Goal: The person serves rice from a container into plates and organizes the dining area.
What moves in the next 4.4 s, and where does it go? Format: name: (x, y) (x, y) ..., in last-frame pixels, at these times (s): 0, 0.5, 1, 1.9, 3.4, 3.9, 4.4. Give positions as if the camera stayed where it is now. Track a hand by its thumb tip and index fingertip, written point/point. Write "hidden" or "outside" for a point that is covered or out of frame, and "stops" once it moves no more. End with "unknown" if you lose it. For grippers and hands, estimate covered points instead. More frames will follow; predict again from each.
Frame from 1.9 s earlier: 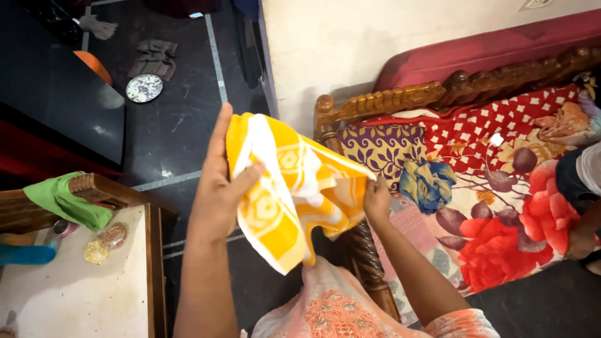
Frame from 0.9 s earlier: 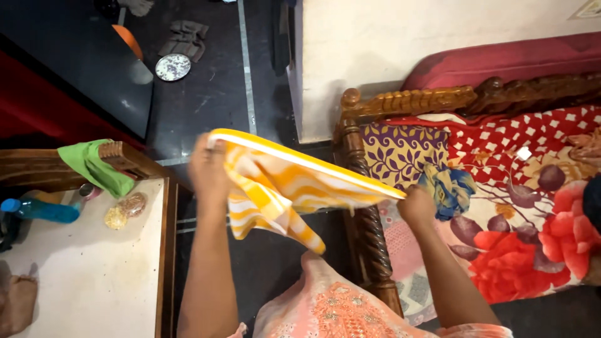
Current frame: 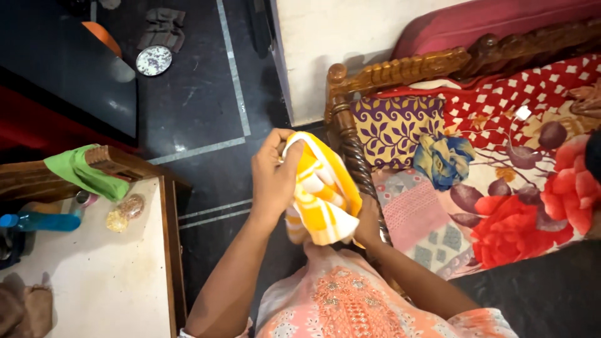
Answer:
yellow and white striped towel: (321, 192) (318, 177) (415, 254) outside outside outside outside
left hand: (300, 140)/(300, 142) (271, 116)/(278, 115) (431, 226)/(432, 220) outside outside outside outside
right hand: (339, 212)/(358, 193) (410, 215)/(417, 210) (423, 292)/(439, 280) outside outside outside outside

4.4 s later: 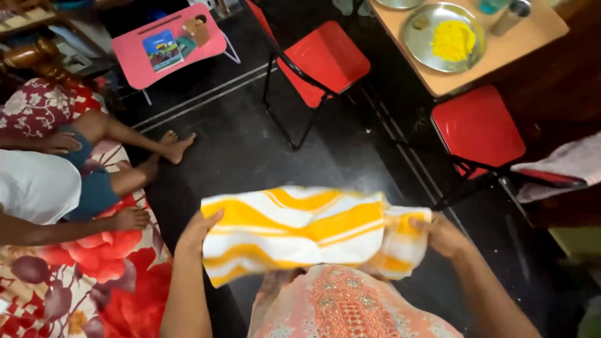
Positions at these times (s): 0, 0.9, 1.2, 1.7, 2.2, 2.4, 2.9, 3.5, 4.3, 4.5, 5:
yellow and white striped towel: (315, 233) (265, 111) (279, 57) outside outside outside outside outside outside outside (273, 16)
left hand: (223, 212)/(228, 205) (265, 72)/(287, 63) (259, 22)/(270, 24) outside outside outside outside outside outside outside (244, 12)/outside
right hand: (413, 221)/(403, 218) (309, 111)/(309, 99) (356, 54)/(360, 51) outside outside outside outside outside outside outside (265, 42)/(288, 29)

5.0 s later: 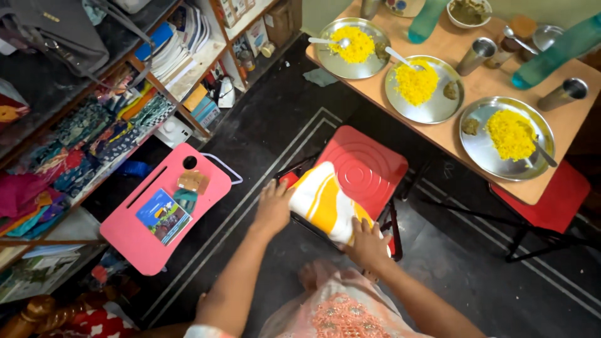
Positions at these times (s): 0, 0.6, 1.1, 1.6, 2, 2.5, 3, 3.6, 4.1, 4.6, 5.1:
yellow and white striped towel: (329, 205) (329, 212) (329, 214) (328, 229) (326, 218) (332, 226) (328, 215) (320, 211) (294, 175) hidden hidden
left hand: (289, 208)/(292, 187) (293, 205)/(301, 193) (292, 206)/(301, 194) (308, 214)/(295, 172) (283, 189)/(265, 187) (313, 218)/(319, 191) (305, 212)/(320, 199) (269, 136)/(272, 119) (244, 79)/(247, 62) (292, 61)/(299, 47) (321, 32)/(330, 22)
right hand: (339, 246)/(353, 214) (348, 245)/(349, 224) (351, 239)/(349, 221) (338, 252)/(360, 222) (362, 237)/(373, 225) (347, 240)/(362, 211) (351, 236)/(351, 213) (344, 207)/(356, 199) (290, 89)/(305, 71) (310, 84)/(325, 63) (321, 55)/(335, 36)

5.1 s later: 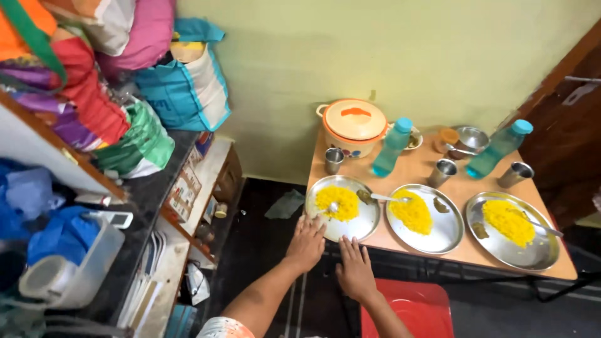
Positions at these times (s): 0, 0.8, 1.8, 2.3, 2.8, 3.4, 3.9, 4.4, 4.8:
cream pot lid with orange handle: (356, 118) (356, 118) (323, 126) (328, 110) (328, 100) (328, 99) (328, 106) (327, 125) (325, 128)
left hand: (324, 240)/(325, 224) (312, 168)/(310, 154) (302, 141)/(293, 133) (327, 140)/(331, 135) (329, 127)/(331, 123) (308, 136)/(308, 137) (305, 143)/(304, 140) (310, 136)/(300, 132) (313, 136)/(301, 132)
right hand: (339, 266)/(343, 239) (323, 171)/(328, 151) (327, 130)/(330, 121) (333, 111)/(340, 107) (333, 102)/(341, 97) (333, 102)/(340, 97) (333, 111)/(337, 102) (328, 128)/(333, 121) (327, 131)/(333, 124)

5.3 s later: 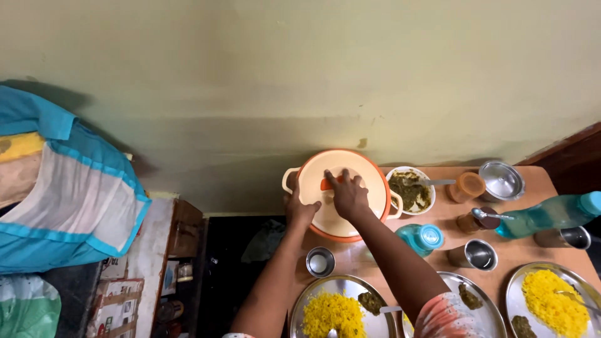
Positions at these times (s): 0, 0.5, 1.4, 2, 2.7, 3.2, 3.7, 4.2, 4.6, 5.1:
cream pot lid with orange handle: (340, 192) (341, 192) (338, 189) (340, 185) (353, 179) stops
left hand: (319, 204)/(291, 176) (324, 208)/(296, 176) (318, 203)/(289, 175) (322, 202)/(289, 180) (357, 215)/(343, 180) (362, 213)/(347, 172) (357, 215)/(347, 171) (358, 215)/(349, 171) (359, 221)/(345, 186) (371, 295)/(372, 275)
right hand: (340, 195)/(328, 169) (340, 186)/(327, 169) (324, 203)/(350, 170) (328, 197)/(345, 163) (414, 193)/(414, 203) (407, 197)/(406, 202) (406, 196)/(403, 201) (411, 205)/(410, 213) (421, 258)/(418, 252) (420, 271)/(408, 261)

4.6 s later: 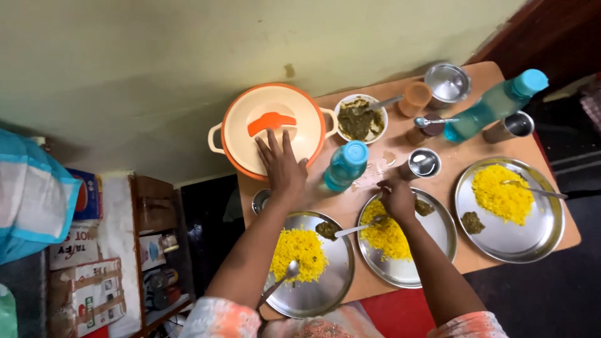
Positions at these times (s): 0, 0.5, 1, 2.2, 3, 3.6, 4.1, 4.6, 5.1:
left hand: (308, 165)/(285, 133) (333, 234)/(333, 215) (336, 239)/(337, 224) (373, 244)/(364, 216) (335, 223)/(335, 210) (333, 227)/(334, 211) (335, 229)/(336, 214) (335, 224)/(335, 207) (360, 169)/(323, 120)
right hand: (384, 190)/(380, 185) (382, 203)/(370, 195) (363, 205)/(363, 201) (456, 254)/(461, 252) (371, 194)/(366, 184) (377, 189)/(374, 182) (355, 209)/(353, 203) (368, 194)/(366, 192) (404, 230)/(407, 228)

